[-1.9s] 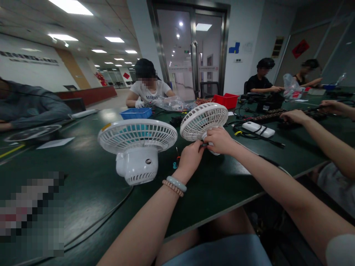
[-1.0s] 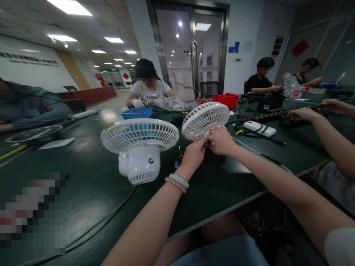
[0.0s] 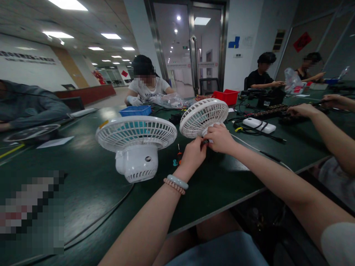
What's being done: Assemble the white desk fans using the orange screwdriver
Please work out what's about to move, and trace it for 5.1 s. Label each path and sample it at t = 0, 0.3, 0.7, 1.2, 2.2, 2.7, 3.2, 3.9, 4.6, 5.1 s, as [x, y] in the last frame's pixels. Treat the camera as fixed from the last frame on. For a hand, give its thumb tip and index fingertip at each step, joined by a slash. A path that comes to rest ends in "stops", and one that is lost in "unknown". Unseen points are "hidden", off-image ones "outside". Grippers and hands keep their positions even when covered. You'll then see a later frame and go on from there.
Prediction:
left hand: [205, 145]/[205, 144] [205, 143]/[206, 143] [204, 144]/[206, 143] [205, 143]/[206, 141] [200, 153]/[203, 154] [202, 144]/[203, 142] [203, 144]/[206, 145] stops

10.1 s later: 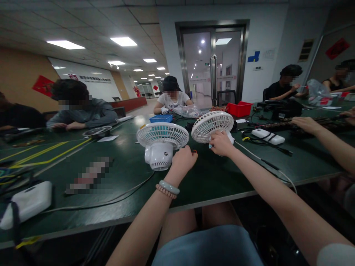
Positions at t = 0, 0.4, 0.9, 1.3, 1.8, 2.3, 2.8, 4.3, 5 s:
left hand: [193, 153]/[189, 152] [186, 150]/[185, 151] [183, 151]/[185, 152] [184, 152]/[185, 152] [184, 151]/[186, 151] [185, 150]/[186, 151] [186, 151]/[186, 152] [179, 145]/[180, 141] [180, 144]/[184, 143]

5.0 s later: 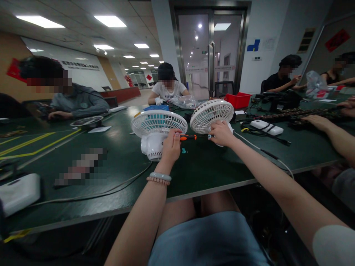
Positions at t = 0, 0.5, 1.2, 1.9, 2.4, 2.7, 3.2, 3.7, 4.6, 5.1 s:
left hand: [178, 134]/[181, 134] [178, 139]/[180, 133] [180, 135]/[182, 137] [179, 142]/[182, 135] [178, 142]/[181, 138] [179, 141]/[181, 135] [180, 137]/[180, 134] stops

